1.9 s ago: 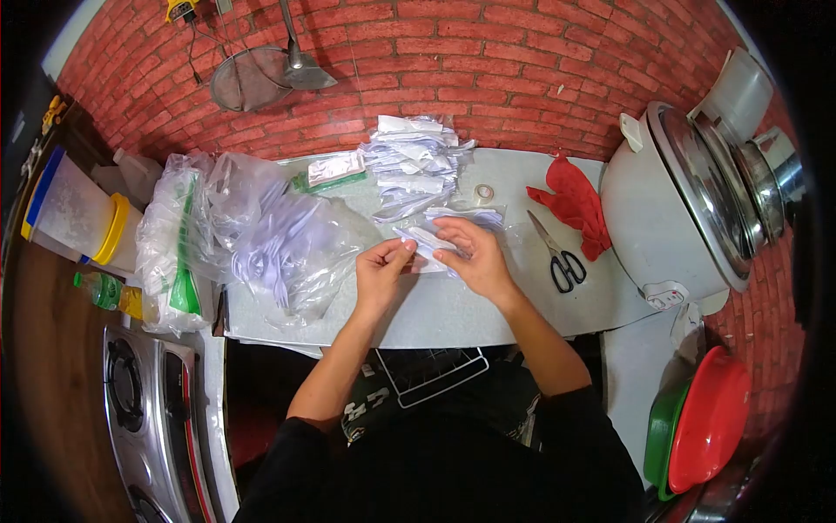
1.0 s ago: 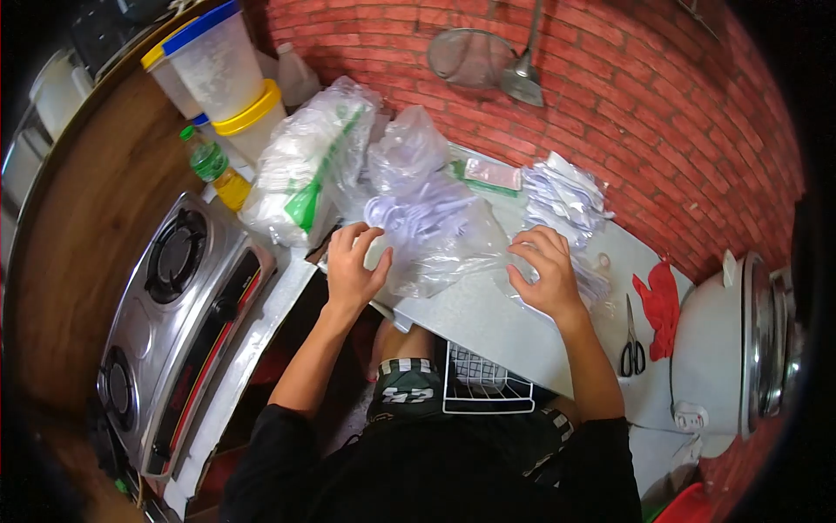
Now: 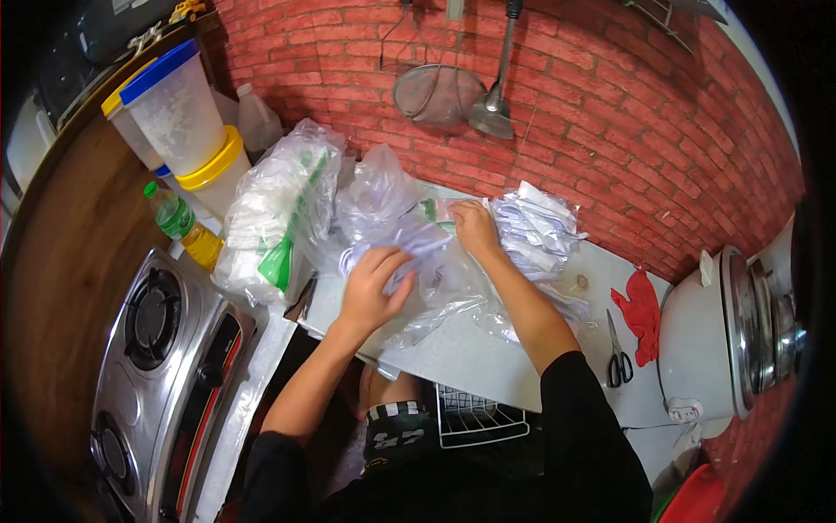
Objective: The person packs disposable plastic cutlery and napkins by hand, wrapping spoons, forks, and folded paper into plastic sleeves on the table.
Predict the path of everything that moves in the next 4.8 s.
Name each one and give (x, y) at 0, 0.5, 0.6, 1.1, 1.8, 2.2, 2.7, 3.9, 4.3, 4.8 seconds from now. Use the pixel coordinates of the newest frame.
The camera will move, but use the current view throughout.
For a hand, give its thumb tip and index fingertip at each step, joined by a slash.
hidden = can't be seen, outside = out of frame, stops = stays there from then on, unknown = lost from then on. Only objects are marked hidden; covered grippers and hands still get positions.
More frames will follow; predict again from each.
clear plastic sleeve: hidden hidden hidden (417, 200) (438, 153) (527, 276) (545, 330) (540, 326) stops
left hand: (410, 275)/(406, 256) (444, 199)/(439, 201) (442, 197)/(434, 200) (416, 182)/(417, 188) (443, 136)/(443, 146) (523, 296)/(523, 289) (513, 346)/(516, 348) (501, 326)/(506, 326) (503, 318)/(501, 327) (490, 304)/(494, 304)
right hand: (457, 213)/(452, 209) (464, 194)/(465, 190) (467, 197)/(469, 192) (448, 218)/(441, 202) (448, 191)/(455, 158) (538, 253)/(534, 256) (582, 298)/(576, 300) (589, 312)/(582, 309) (580, 335)/(577, 326) (576, 341)/(575, 332)

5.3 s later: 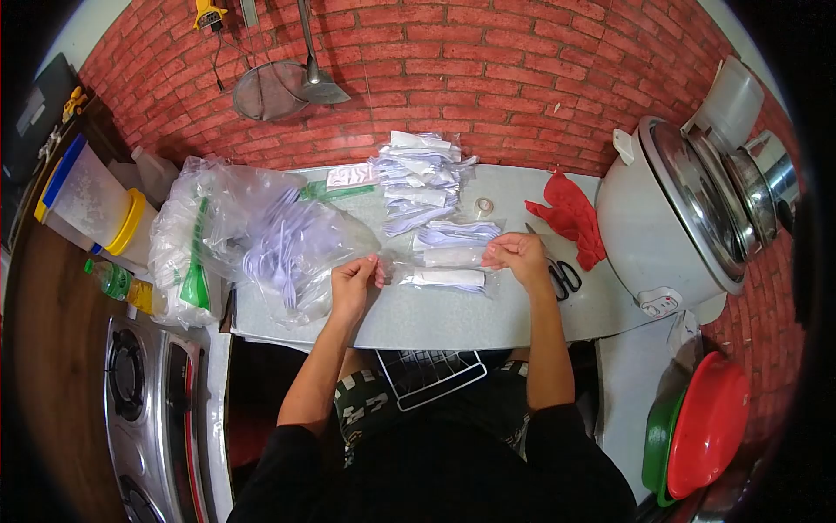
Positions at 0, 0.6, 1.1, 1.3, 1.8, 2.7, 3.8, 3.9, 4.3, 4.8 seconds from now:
clear plastic sleeve: (435, 263) (435, 266) (437, 264) (436, 264) (424, 270) (403, 279) (413, 297) (424, 306) (406, 288) (405, 286)
left hand: (375, 261)/(382, 263) (382, 265)/(386, 271) (387, 275)/(391, 272) (389, 275)/(392, 271) (393, 273)/(388, 280) (385, 267)/(384, 287) (388, 283)/(391, 278) (388, 283)/(390, 278) (394, 280)/(396, 280) (385, 274)/(392, 274)
right hand: (491, 250)/(488, 247) (492, 253)/(490, 246) (492, 247)/(486, 246) (490, 247)/(484, 245) (452, 268)/(452, 245) (405, 281)/(410, 279) (394, 282)/(396, 281) (394, 282)/(397, 284) (389, 265)/(395, 266) (397, 269)/(401, 272)

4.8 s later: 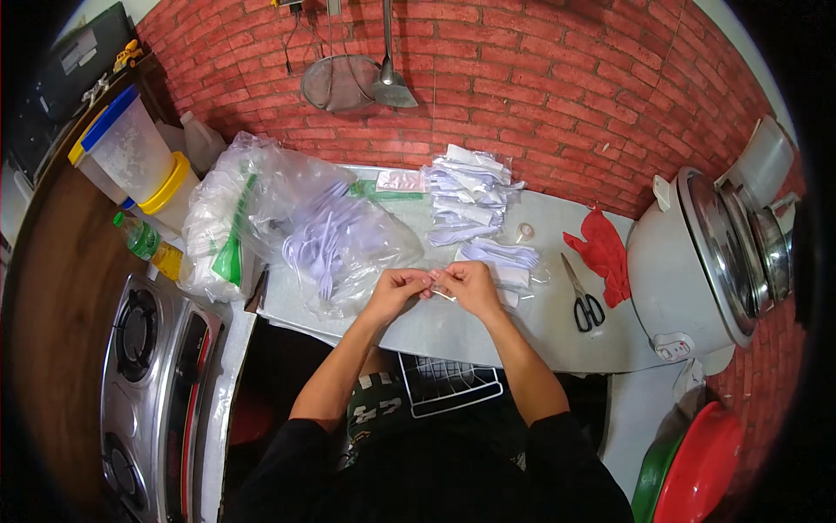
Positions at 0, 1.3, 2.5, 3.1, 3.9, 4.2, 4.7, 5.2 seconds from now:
clear plastic sleeve: (444, 295) (437, 294) (442, 317) (443, 288) (444, 280) (436, 286) (422, 291) (430, 293)
left hand: (428, 281)/(433, 282) (432, 287)/(435, 289) (440, 294)/(435, 298) (437, 301)/(437, 292) (432, 305)/(435, 297) (434, 303)/(434, 297) (423, 286)/(427, 285) (427, 294)/(428, 292)
right hand: (439, 278)/(441, 282) (437, 266)/(439, 267) (447, 257)/(449, 259) (449, 254)/(454, 254) (463, 233)/(466, 234) (466, 235)/(468, 237) (491, 229)/(488, 231) (492, 227)/(492, 229)

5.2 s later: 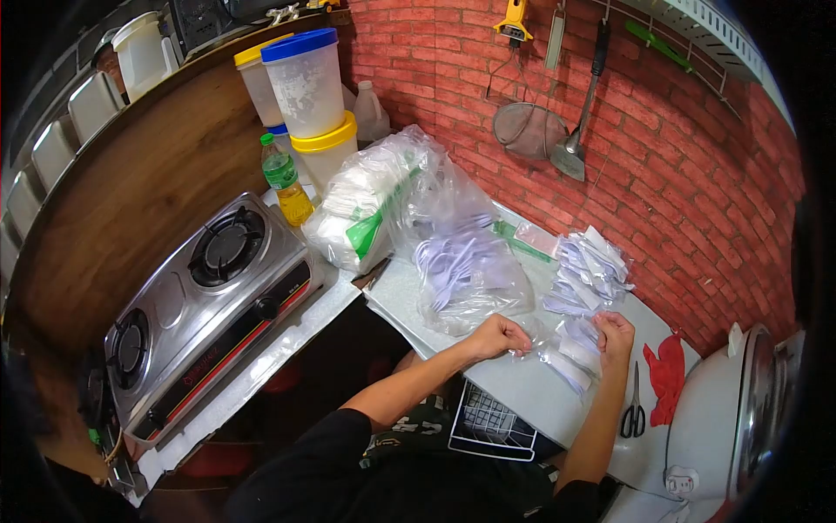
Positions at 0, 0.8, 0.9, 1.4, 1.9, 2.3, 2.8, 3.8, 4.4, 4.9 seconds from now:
clear plastic sleeve: (529, 346) (525, 357) (522, 355) (512, 355) (502, 347) (417, 315) (428, 309) (318, 336) (318, 323) (323, 317)
white paper napkin: hidden hidden hidden hidden hidden hidden hidden hidden (335, 219) (328, 199)
left hand: (527, 346)/(527, 345) (555, 324)/(557, 319) (551, 321)/(552, 318) (535, 319)/(538, 316) (515, 314)/(519, 315) (418, 277)/(423, 279) (433, 260)/(437, 263) (311, 281)/(320, 281) (308, 281)/(315, 282) (314, 273)/(322, 274)
right hand: (600, 314)/(598, 315) (555, 316)/(561, 314) (559, 318)/(566, 312) (562, 308)/(566, 295) (541, 312)/(546, 299) (491, 260)/(493, 249) (527, 242)/(528, 235) (330, 241)/(329, 236) (335, 227)/(336, 228) (341, 185)/(341, 191)

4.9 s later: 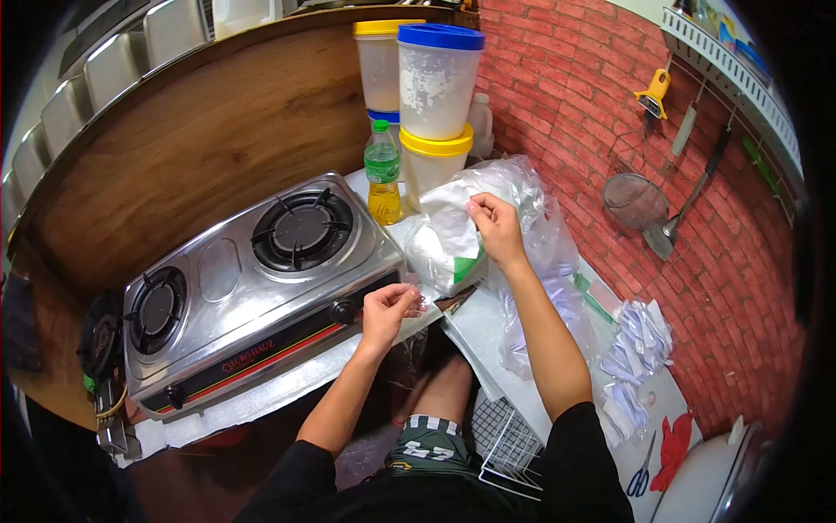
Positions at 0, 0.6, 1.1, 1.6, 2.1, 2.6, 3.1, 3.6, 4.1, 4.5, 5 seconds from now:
clear plastic sleeve: (410, 337) (551, 369) (592, 407) (584, 408) (592, 414) (587, 408) (591, 413) (597, 413) (592, 425) (594, 436) (596, 442)
white paper napkin: (451, 217) (601, 374) (631, 413) (628, 420) (627, 423) (631, 421) (630, 442) (638, 434) (650, 434) (650, 436) (644, 442)
left hand: (413, 290)/(419, 292) (567, 343)/(572, 337) (618, 399)/(615, 401) (612, 394)/(617, 395) (611, 404)/(620, 405) (605, 404)/(610, 400) (614, 404)/(614, 404) (618, 398)/(619, 397) (616, 410)/(621, 404) (621, 415)/(627, 405) (620, 426)/(629, 411)
right hand: (469, 206)/(466, 212) (609, 351)/(606, 347) (642, 423)/(645, 412) (643, 435)/(641, 425) (639, 428)/(646, 407) (632, 426)/(630, 421) (633, 446)/(633, 437) (641, 435)/(640, 433) (652, 436)/(649, 435) (652, 438)/(647, 441) (648, 442)/(643, 437)

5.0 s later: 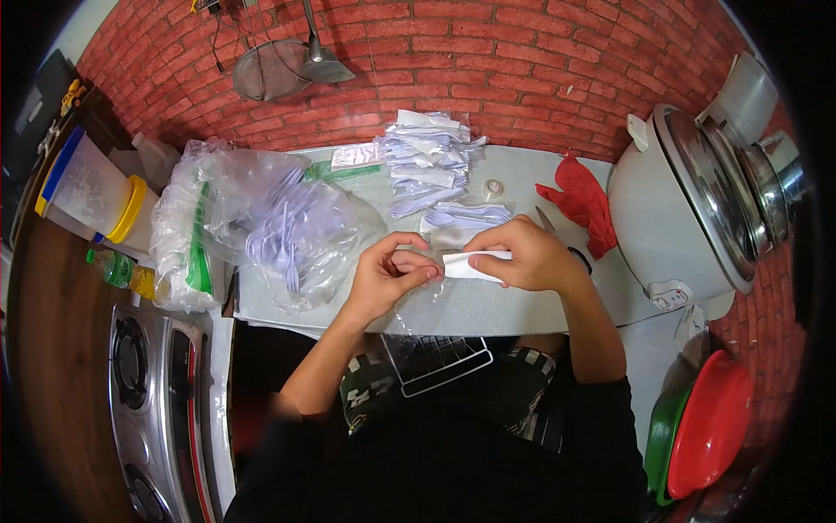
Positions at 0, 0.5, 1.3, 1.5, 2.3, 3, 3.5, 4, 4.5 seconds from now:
clear plastic sleeve: (415, 311) (414, 321) (422, 324) (410, 330) (428, 317) (429, 319) (429, 321) (428, 329) (431, 329)
white paper napkin: (475, 265) (484, 271) (460, 281) (466, 279) (490, 275) (491, 281) (482, 280) (475, 292) (461, 294)
left hand: (431, 271)/(426, 248) (433, 278)/(443, 272) (440, 292)/(446, 267) (435, 286)/(438, 273) (435, 286)/(439, 279) (439, 287)/(445, 281) (442, 292)/(449, 285) (446, 297)/(448, 286) (452, 293)/(452, 283)
right hand: (479, 262)/(471, 259) (485, 267)/(484, 264) (457, 290)/(460, 279) (462, 288)/(461, 281) (489, 274)/(485, 263) (483, 281)/(485, 273) (481, 285)/(484, 270) (467, 287)/(468, 275) (471, 285)/(450, 263)

